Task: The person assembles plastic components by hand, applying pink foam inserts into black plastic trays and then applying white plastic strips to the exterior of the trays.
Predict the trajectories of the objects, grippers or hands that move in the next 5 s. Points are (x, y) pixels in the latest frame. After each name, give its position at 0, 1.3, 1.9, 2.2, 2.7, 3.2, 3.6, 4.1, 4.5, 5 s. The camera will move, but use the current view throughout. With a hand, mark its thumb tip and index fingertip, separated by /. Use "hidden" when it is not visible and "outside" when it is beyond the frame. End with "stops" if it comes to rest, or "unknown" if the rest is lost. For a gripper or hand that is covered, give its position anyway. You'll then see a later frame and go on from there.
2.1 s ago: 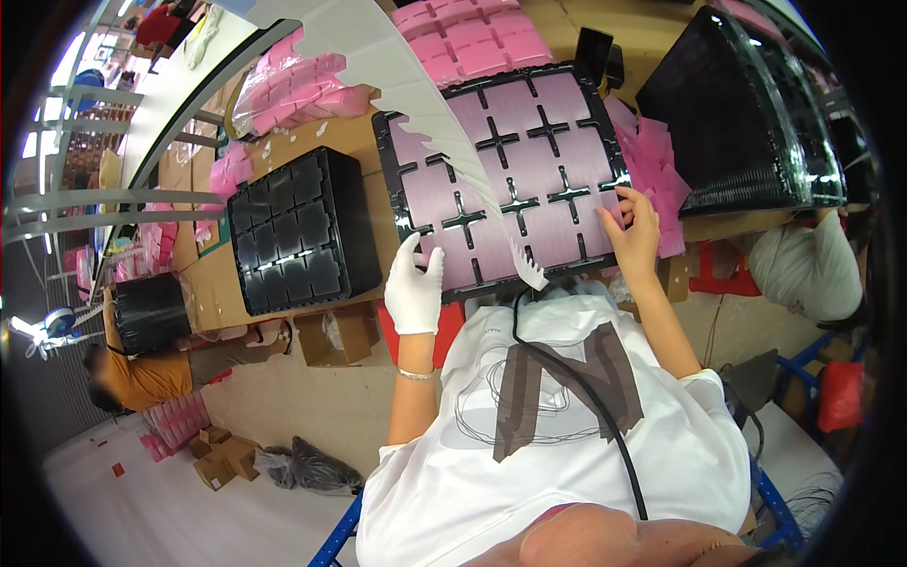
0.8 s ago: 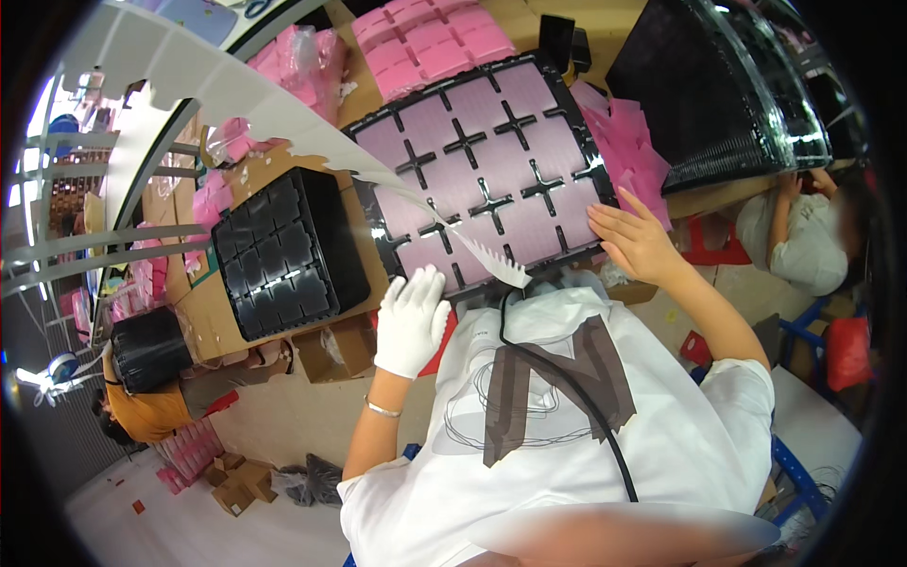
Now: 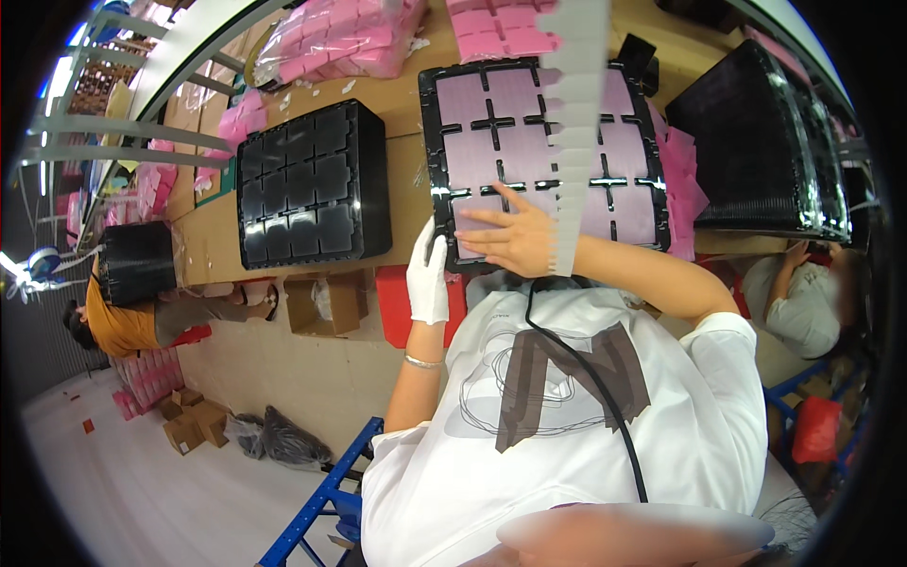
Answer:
long white strip of adhesive tabs: (578, 135) (644, 112) (441, 124) (408, 124) (332, 168) (409, 146) (407, 149) (422, 138) (390, 130) (408, 125)
black plastic tray: (541, 163) (293, 190) stops
left hand: (441, 240)/(436, 221) (355, 211)/(347, 217) (534, 247)/(525, 217) (482, 215)/(482, 207) (422, 239)/(420, 243) (434, 239)/(431, 245) (431, 235)/(429, 241) (418, 212)/(423, 208) (409, 201)/(412, 199) (406, 190)/(412, 193)
right hand: (490, 257)/(467, 242) (645, 201)/(597, 221) (515, 213)/(519, 203) (513, 244)/(508, 233) (474, 247)/(476, 240) (467, 230)/(472, 223) (477, 245)/(483, 240) (457, 231)/(458, 225) (452, 100)/(455, 93) (451, 96)/(457, 90)

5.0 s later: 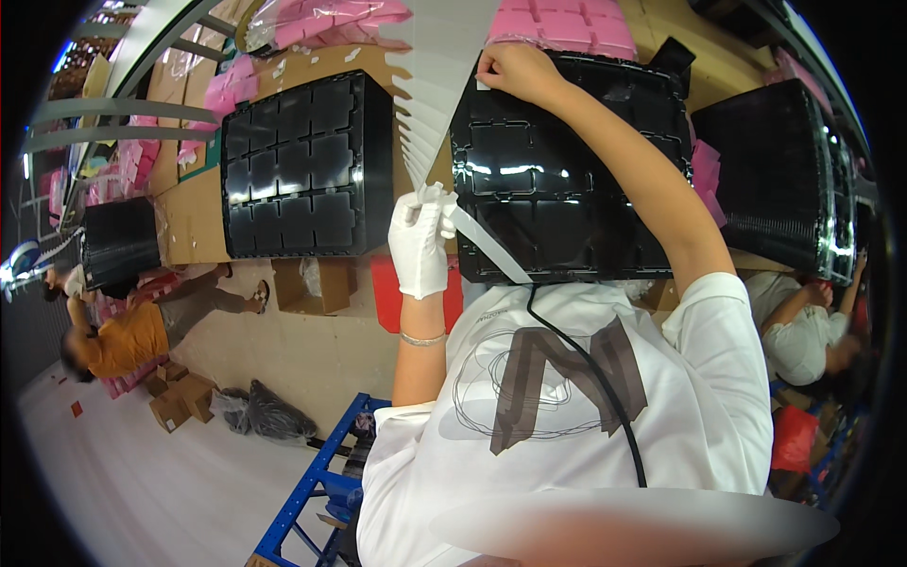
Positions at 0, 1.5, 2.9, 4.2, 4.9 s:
long white strip of adhesive tabs: (428, 106) (425, 96) (436, 100) (418, 123) (412, 130)
left hand: (431, 192)/(436, 194) (519, 179)/(516, 171) (545, 199)/(535, 190) (537, 189)/(527, 182) (534, 194)/(516, 179)
right hand: (482, 79)/(488, 73) (652, 84)/(656, 83) (656, 96)/(657, 90) stops

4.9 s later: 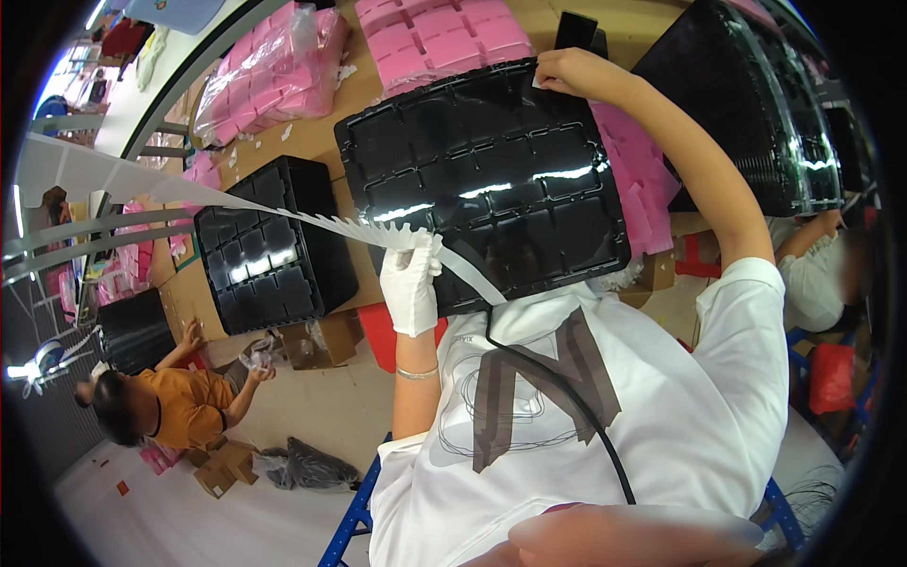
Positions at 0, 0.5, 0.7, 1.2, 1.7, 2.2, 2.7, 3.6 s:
long white strip of adhesive tabs: (305, 217) (305, 222) (305, 220) (306, 219) (320, 199) (397, 152) (337, 235) (326, 255)
left hand: (424, 238)/(413, 226) (425, 245)/(420, 237) (425, 244)/(421, 236) (424, 244)/(419, 235) (444, 243)/(437, 232) (494, 234)/(488, 231) (461, 278)/(456, 270) (442, 285)/(437, 277)
right hand: (546, 88)/(547, 82) (545, 84)/(546, 79) (542, 84)/(546, 79) (543, 86)/(547, 81) (594, 101)/(590, 101) (513, 256)/(515, 247) (600, 249)/(608, 245) (602, 253)/(608, 250)

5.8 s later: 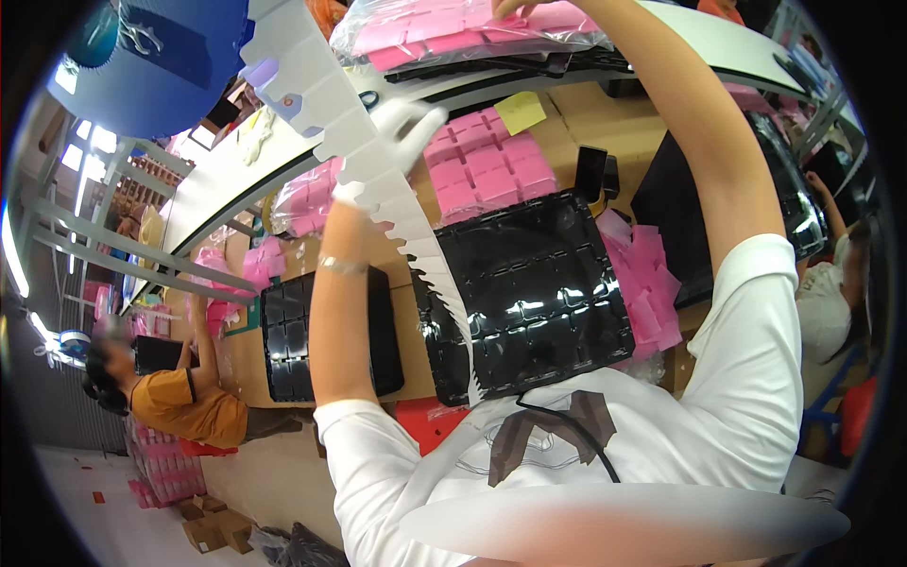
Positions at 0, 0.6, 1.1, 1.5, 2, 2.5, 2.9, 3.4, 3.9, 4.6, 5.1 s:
pink slotted foam sheet: (461, 23) (471, 10) (485, 72) (497, 184) (516, 290) (539, 300) (550, 293) (527, 288) (510, 294) stops
left hand: (437, 128)/(433, 119) (488, 42)/(460, 17) (391, 155)/(376, 126) (418, 271)/(410, 260) (460, 357)/(440, 346) (479, 331)/(409, 282) (423, 303)/(420, 289) (400, 300)/(424, 291) (441, 332)/(409, 312) (460, 269)/(442, 248) (478, 393)/(474, 366)
right hand: (500, 17)/(500, 14) outside (608, 59)/(601, 64) (623, 230)/(624, 228) (600, 319)/(607, 316) (591, 300)/(621, 250) (553, 249)/(565, 184) (468, 269)/(479, 232) (544, 248)/(552, 222) (556, 234)/(555, 211) (610, 352)/(600, 331)

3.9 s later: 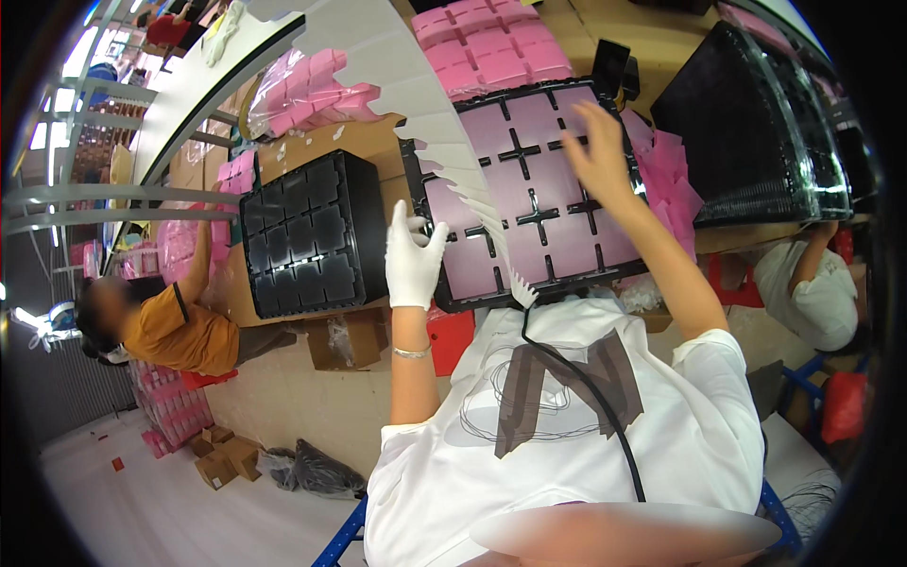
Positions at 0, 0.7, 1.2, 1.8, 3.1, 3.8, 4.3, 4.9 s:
long white strip of adhesive tabs: (451, 149) (451, 149) (451, 149) (451, 149) (451, 149) (451, 149) (419, 236) (373, 252)
black plastic tray: (524, 187) (524, 187) (524, 187) (528, 191) (295, 239) stops
left hand: (442, 228)/(404, 206) (464, 155)/(442, 131) (485, 302)/(480, 269) (447, 282)/(428, 268) (353, 268)/(344, 278) (451, 271)/(434, 256) (464, 275)/(468, 266) (470, 289)/(469, 280)
right hand: (566, 137)/(578, 109) (578, 125)/(578, 100) (634, 266)/(626, 240) (643, 228)/(655, 201) unknown

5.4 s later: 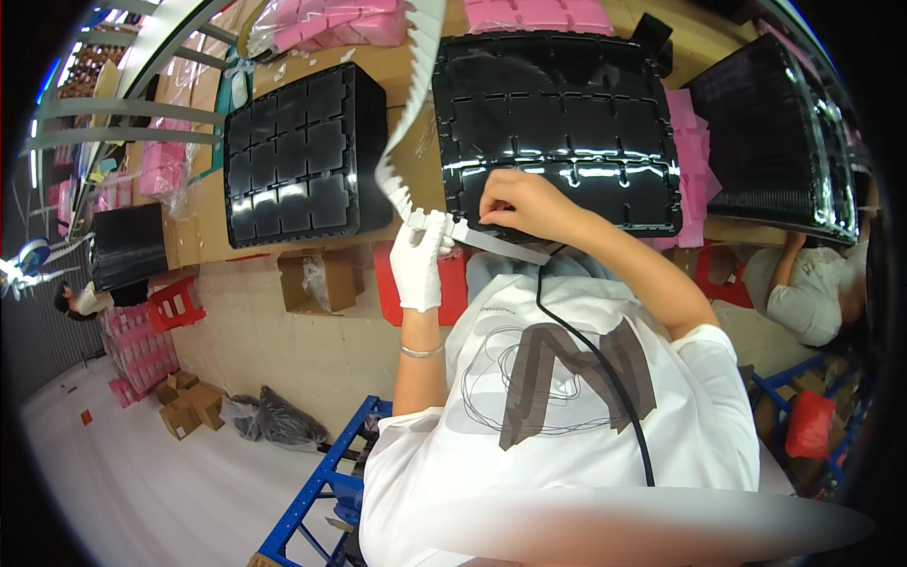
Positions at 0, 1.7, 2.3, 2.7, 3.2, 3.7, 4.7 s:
long white strip of adhesive tabs: (404, 128) (414, 100) (429, 78) (427, 85) (479, 63) (535, 34) (536, 49)
left hand: (437, 218)/(438, 213) (413, 189)/(413, 180) (442, 180)/(442, 176) (445, 182)/(443, 178) (477, 160)/(481, 157) (513, 156)/(518, 153) (529, 171)/(525, 167)
right hand: (490, 225)/(492, 217) (470, 128)/(471, 123) (463, 59)/(467, 53) (471, 75)/(477, 72) (506, 181)/(508, 178) (626, 63)/(629, 59) (647, 95)/(643, 99)

